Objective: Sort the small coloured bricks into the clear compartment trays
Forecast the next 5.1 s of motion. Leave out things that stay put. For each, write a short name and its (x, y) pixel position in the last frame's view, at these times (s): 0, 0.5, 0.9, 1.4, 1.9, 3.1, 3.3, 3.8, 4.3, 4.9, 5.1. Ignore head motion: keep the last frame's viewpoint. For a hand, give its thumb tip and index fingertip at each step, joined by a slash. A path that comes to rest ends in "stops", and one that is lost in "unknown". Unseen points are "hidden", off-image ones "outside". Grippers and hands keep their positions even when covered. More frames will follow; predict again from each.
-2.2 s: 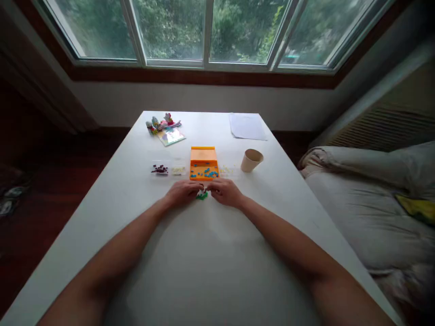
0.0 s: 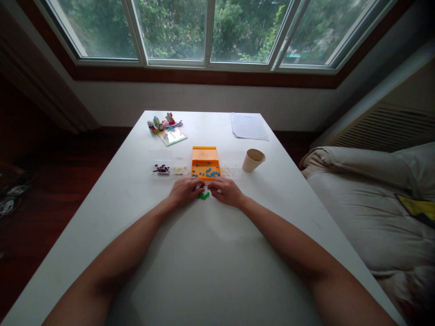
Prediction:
left hand: (203, 189)/(204, 185) (202, 187)/(203, 187) (198, 186)/(199, 186) (194, 179)/(196, 180) (195, 179)/(196, 180) (197, 184)/(197, 184) stops
right hand: (211, 189)/(209, 191) (211, 189)/(209, 191) (213, 189)/(210, 190) (200, 208)/(191, 206) (204, 198)/(201, 198) (208, 192)/(206, 185) (212, 196)/(214, 188) (210, 191)/(215, 190) (211, 188)/(213, 188) stops

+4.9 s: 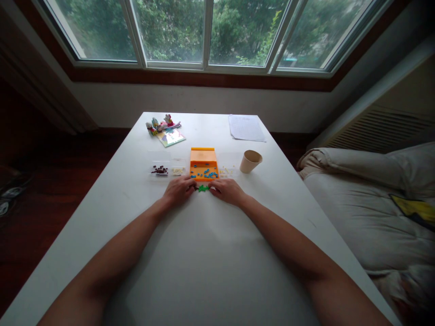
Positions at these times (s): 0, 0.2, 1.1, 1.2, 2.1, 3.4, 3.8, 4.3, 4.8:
small green brick: hidden hidden hidden hidden hidden hidden hidden (208, 188) (216, 180)
left hand: (193, 187)/(196, 187) (193, 187)/(197, 188) (195, 187)/(197, 187) (195, 186)/(197, 187) (163, 164)/(164, 164) (192, 187)/(195, 187) stops
right hand: (211, 190)/(210, 188) (211, 190)/(210, 189) (259, 155)/(258, 153) (258, 155)/(256, 155) (212, 191)/(209, 187) (212, 189)/(208, 188) (212, 190)/(209, 188) (212, 189)/(209, 189) (219, 181)/(216, 181)

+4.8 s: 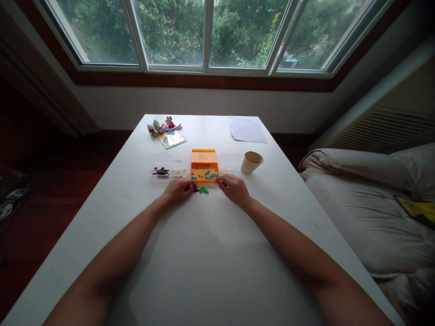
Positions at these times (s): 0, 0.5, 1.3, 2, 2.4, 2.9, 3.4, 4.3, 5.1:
small green brick: (216, 181) (253, 160) hidden hidden hidden hidden hidden hidden hidden
left hand: (193, 188)/(196, 189) (194, 188)/(196, 188) (187, 178)/(189, 178) (163, 168)/(163, 167) (164, 168)/(165, 167) (172, 172)/(171, 169) (173, 172)/(172, 169) (173, 172)/(174, 168) (194, 188)/(195, 189)
right hand: (219, 182)/(216, 182) (255, 161)/(255, 160) (236, 173)/(236, 168) (220, 186)/(215, 184) (219, 186)/(215, 183) (220, 184)/(217, 179) (228, 176)/(226, 175) (226, 178)/(225, 175) (208, 193)/(209, 192)

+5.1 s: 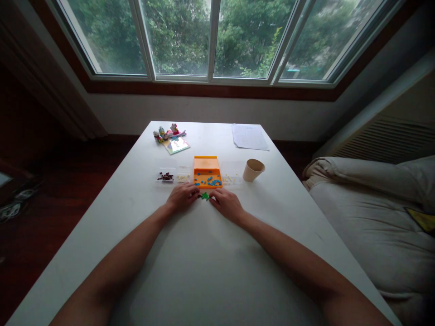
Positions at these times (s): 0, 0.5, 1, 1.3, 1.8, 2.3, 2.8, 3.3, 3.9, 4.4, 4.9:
left hand: (197, 194)/(198, 195) (195, 197)/(199, 197) (196, 197)/(199, 196) (194, 193)/(196, 193) (173, 175)/(172, 174) (171, 175)/(172, 173) (194, 189)/(196, 189) (198, 197)/(199, 196) (194, 193)/(196, 193) stops
right hand: (211, 199)/(211, 199) (248, 171)/(248, 170) (258, 168)/(258, 166) (257, 170)/(255, 168) (238, 182)/(236, 179) (220, 194)/(217, 195) (212, 203)/(208, 200) (215, 199)/(214, 200) stops

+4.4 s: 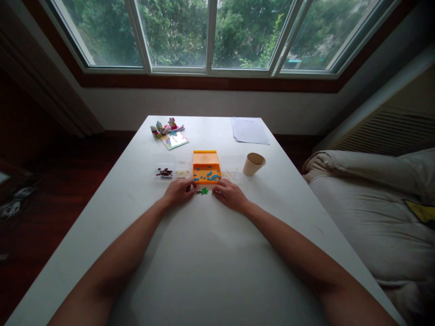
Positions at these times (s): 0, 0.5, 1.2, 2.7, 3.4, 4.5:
left hand: (195, 190)/(195, 189) (194, 188)/(196, 188) (187, 183)/(189, 185) (197, 191)/(196, 192) stops
right hand: (216, 193)/(214, 194) (215, 193)/(214, 194) (215, 193)/(214, 194) (223, 183)/(220, 183) (258, 162)/(257, 160) (211, 198)/(208, 196)

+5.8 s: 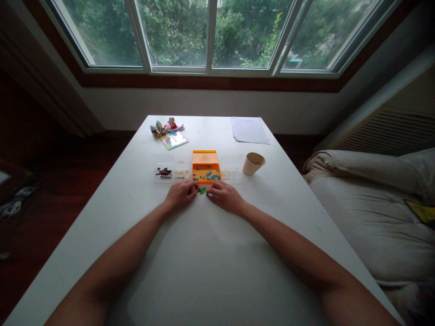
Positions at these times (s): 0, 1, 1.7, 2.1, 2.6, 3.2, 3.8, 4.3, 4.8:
small green brick: hidden hidden hidden hidden hidden (211, 188) (211, 188) (210, 188) (236, 163)
right hand: (210, 197)/(207, 195) (212, 196)/(210, 195) (210, 196)/(209, 197) (210, 195)/(210, 197) (213, 194)/(211, 196) (215, 188)/(213, 188) (213, 191)/(210, 191) (212, 190)/(212, 192) (239, 164)/(236, 164)

